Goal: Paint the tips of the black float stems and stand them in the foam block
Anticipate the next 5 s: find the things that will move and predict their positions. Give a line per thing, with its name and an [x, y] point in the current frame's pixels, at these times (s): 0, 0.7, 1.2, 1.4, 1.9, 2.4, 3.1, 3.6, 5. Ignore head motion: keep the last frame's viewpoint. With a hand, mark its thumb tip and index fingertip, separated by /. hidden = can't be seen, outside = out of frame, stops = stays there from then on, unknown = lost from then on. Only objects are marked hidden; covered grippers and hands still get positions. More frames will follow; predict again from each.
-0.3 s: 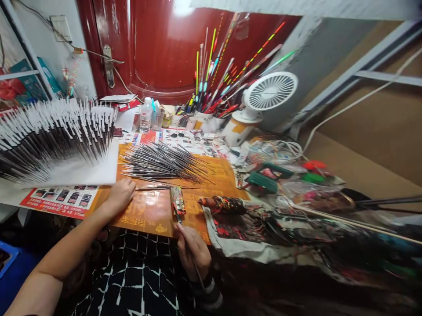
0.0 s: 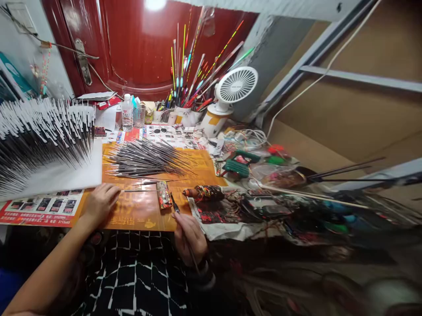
thin paintbrush: [183, 230] [176, 207] [158, 236] [134, 235] [135, 235] [134, 234] [170, 235] [165, 229] hidden
black float stem: [132, 191] [131, 193] [135, 197] [133, 198] [133, 199] [133, 199] [133, 196] [133, 195] [32, 152]
left hand: [118, 192]/[119, 192] [118, 196]/[120, 193] [123, 198]/[125, 197] [124, 199]/[125, 198] [123, 200]/[126, 198] [123, 200]/[125, 199] [122, 199]/[124, 197] [121, 198]/[124, 196] [15, 142]/[25, 146]
right hand: [177, 224]/[176, 215] [173, 208]/[176, 193] [153, 226]/[152, 216] [133, 232]/[128, 223] [133, 230]/[127, 220] [133, 230]/[128, 221] [164, 226]/[162, 219] [161, 223]/[160, 215] unknown

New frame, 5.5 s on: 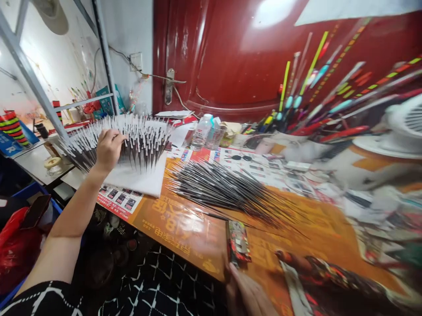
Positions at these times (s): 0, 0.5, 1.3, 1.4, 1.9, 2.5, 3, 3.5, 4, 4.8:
thin paintbrush: hidden [241, 286] [270, 274] [266, 267] [266, 263] [194, 261] [191, 261] [191, 260] [240, 291] [237, 279]
black float stem: hidden [190, 198] [196, 213] [195, 212] [197, 213] [196, 220] [195, 220] [195, 220] [195, 218] [196, 215]
left hand: [124, 143]/[129, 144] [176, 186]/[176, 190] [183, 210]/[184, 209] [182, 209]/[184, 209] [182, 209]/[185, 208] [185, 215]/[185, 215] [185, 215]/[185, 216] [185, 216]/[185, 215] [184, 213]/[184, 214] [184, 212]/[184, 212]

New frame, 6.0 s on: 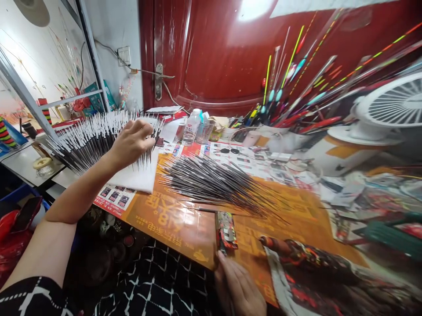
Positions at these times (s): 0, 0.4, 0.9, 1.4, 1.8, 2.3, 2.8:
thin paintbrush: [224, 259] [224, 264] [226, 264] [244, 280] [260, 269] [247, 249] [248, 246]
black float stem: hidden hidden [200, 200] [191, 203] [182, 207] stops
left hand: [148, 142]/[148, 144] [158, 156]/[164, 155] [184, 198]/[183, 199] unknown
right hand: [218, 265]/[220, 257] [218, 263]/[221, 254] [220, 265]/[222, 256] [235, 273]/[237, 261] [252, 262]/[257, 245] [237, 247]/[253, 230] [238, 245]/[257, 228]

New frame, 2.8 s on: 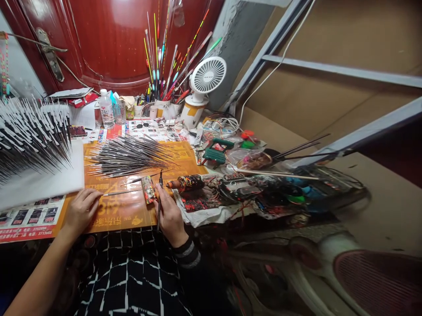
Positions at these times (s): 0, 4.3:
right hand: [156, 203]/[160, 186] [209, 234]/[205, 224]

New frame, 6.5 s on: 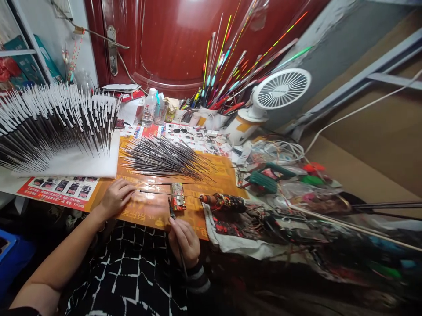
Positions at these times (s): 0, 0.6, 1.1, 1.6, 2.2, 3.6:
thin paintbrush: [177, 237] [147, 229] [146, 228] [162, 234] [178, 229] [177, 228]
right hand: [172, 228]/[172, 220] [145, 224]/[141, 215] [145, 224]/[141, 215] [158, 228]/[156, 220] [173, 224]/[176, 216] [172, 222]/[175, 214]

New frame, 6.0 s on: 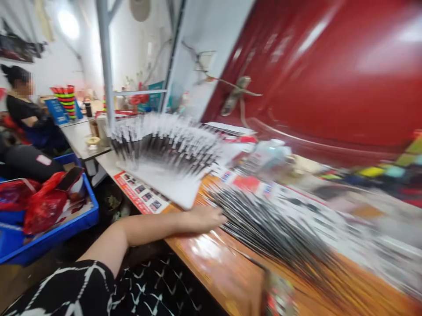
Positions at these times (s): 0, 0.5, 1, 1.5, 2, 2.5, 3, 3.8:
black float stem: hidden hidden [242, 232] [253, 244] [235, 236] [226, 233] [228, 236] [234, 241]
left hand: [218, 223]/[218, 225] [218, 212]/[216, 214] [226, 217]/[220, 220] [238, 234]/[232, 235] [214, 221]/[212, 223] [206, 218]/[206, 219] [210, 225]/[212, 224] [217, 230]/[217, 231]

